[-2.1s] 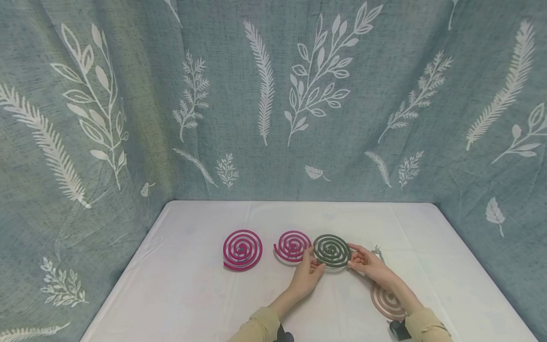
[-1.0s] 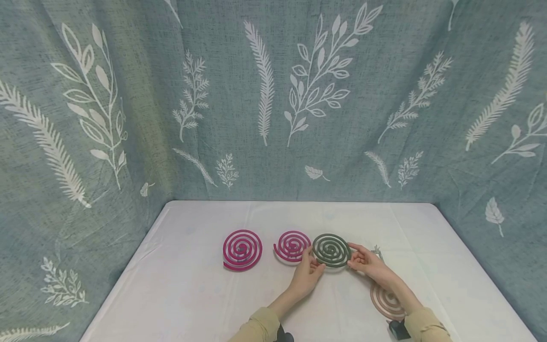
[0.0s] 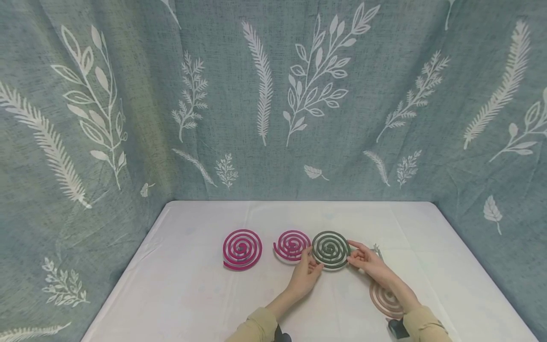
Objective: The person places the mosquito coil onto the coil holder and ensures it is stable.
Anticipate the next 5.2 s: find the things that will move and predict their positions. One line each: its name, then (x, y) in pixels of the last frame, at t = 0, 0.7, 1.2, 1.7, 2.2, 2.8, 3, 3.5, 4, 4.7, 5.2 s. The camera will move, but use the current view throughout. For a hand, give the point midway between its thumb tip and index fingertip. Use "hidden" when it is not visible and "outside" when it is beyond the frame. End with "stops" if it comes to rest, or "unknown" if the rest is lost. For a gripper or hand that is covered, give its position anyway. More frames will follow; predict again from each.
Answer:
left hand: (306, 252) (305, 255) (305, 257) (311, 260) (332, 274) (349, 291) (353, 294) (356, 294) (358, 296) (357, 289) (358, 290)
right hand: (334, 247) (335, 246) (336, 245) (337, 245) (350, 257) (388, 273) (395, 281) (398, 287) (394, 287) (390, 288) (386, 289)

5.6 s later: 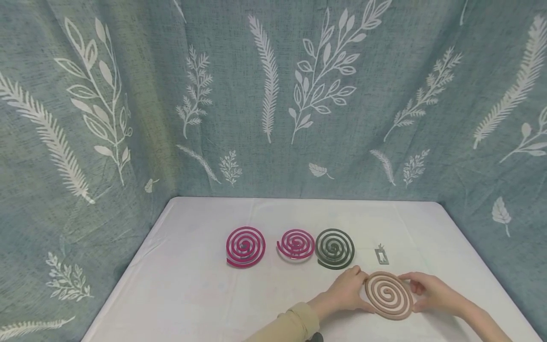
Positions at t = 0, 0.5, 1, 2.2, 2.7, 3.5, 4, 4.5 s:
tan mosquito coil: (389, 294) (387, 292) (384, 287) (389, 251) (388, 242) (387, 246) stops
left hand: (360, 290) (358, 287) (356, 280) (354, 251) (353, 243) (355, 250) stops
right hand: (388, 290) (387, 289) (385, 281) (395, 248) (393, 241) (390, 249) stops

